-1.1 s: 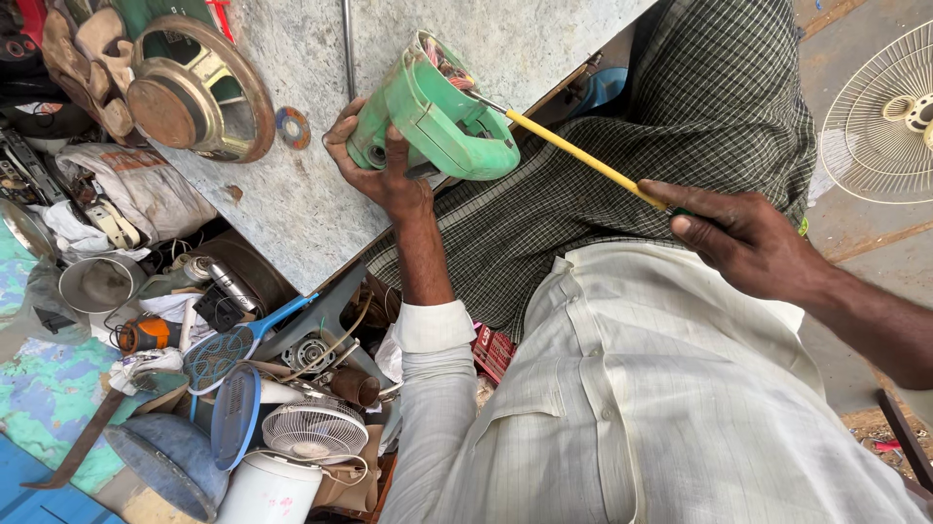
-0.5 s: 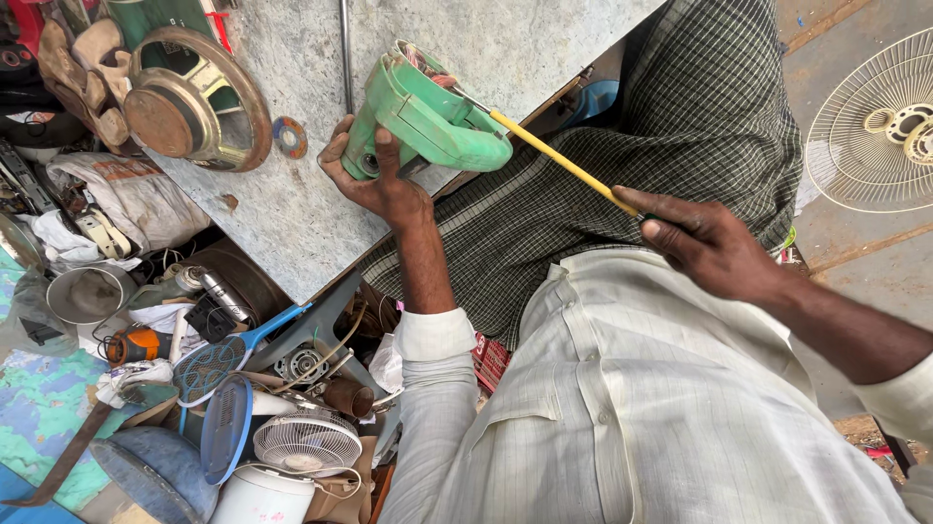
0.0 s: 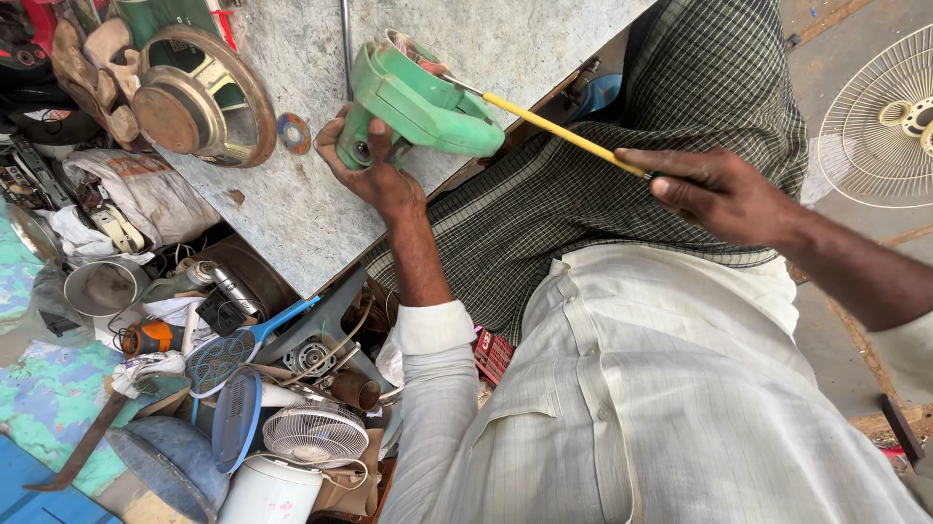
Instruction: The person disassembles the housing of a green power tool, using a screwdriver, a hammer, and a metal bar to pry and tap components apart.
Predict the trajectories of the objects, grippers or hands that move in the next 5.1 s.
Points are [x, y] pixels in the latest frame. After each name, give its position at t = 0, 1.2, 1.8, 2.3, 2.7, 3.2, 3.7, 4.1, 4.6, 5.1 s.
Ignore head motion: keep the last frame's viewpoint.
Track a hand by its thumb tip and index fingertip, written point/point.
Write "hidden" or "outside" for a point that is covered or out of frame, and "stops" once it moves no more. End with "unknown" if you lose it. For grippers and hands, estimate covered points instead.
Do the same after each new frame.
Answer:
green power tool housing: [418, 103] [410, 119] [402, 127] [392, 128] [394, 127] [396, 119] [395, 116] [473, 119] [388, 150] [414, 163]
yellow screwdriver with green handle: [589, 147] [599, 153] [600, 169] [579, 177] [575, 177] [559, 177] [552, 171] [581, 169] [658, 107] outside
left hand: [383, 129]/[348, 122] [372, 140]/[339, 125] [356, 135]/[337, 120] [347, 143]/[331, 119] [349, 153]/[334, 127] [354, 145]/[336, 130] [356, 142]/[335, 141] [420, 137]/[388, 139] [359, 128]/[365, 114] [363, 145]/[369, 119]
right hand: [658, 191]/[628, 164] [668, 196]/[631, 166] [659, 212]/[625, 178] [640, 218]/[604, 188] [633, 221]/[603, 188] [612, 227]/[589, 194] [605, 219]/[582, 186] [606, 210]/[586, 172] [705, 179]/[690, 126] [678, 27]/[675, 5]

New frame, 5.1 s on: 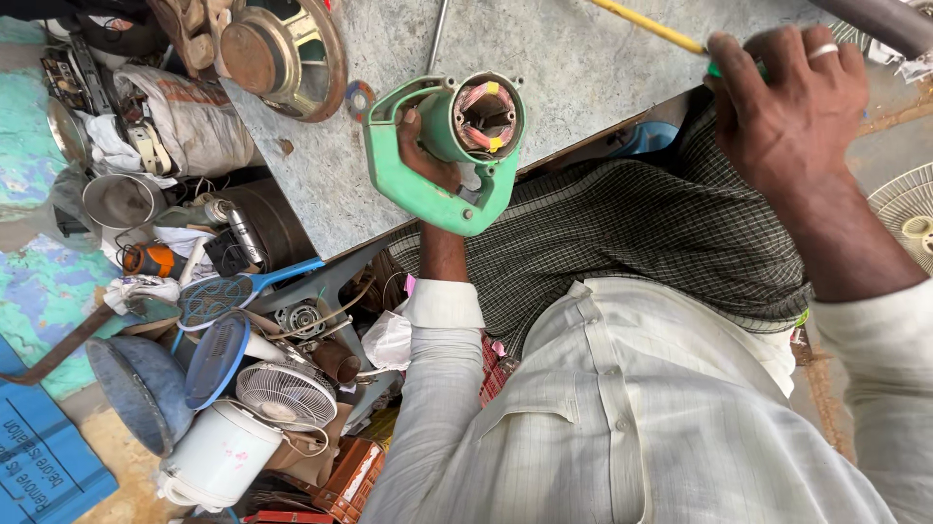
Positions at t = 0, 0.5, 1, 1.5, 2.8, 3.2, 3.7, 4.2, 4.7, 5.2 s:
green power tool housing: [452, 146] [445, 165] [428, 164] [428, 164] [493, 145] [514, 168] [518, 134] [533, 171] [546, 191] [544, 161]
yellow screwdriver with green handle: [678, 38] outside stops
left hand: [410, 116]/[421, 94] [425, 127]/[423, 117] [422, 121]/[420, 108] [401, 126]/[415, 106] [452, 124]/[429, 101] [497, 151]/[418, 109] [516, 190]/[421, 132] [560, 249]/[465, 189] [603, 264]/[498, 218] [593, 227]/[506, 170]
right hand: [725, 83]/[727, 62] [508, 201]/[502, 103] [435, 218]/[439, 100] [434, 170]/[439, 105] [501, 276]/[532, 210] [558, 197]/[571, 158] [617, 121]/[616, 112] [617, 140]/[625, 134] [613, 137]/[627, 133] [612, 126]/[631, 117]

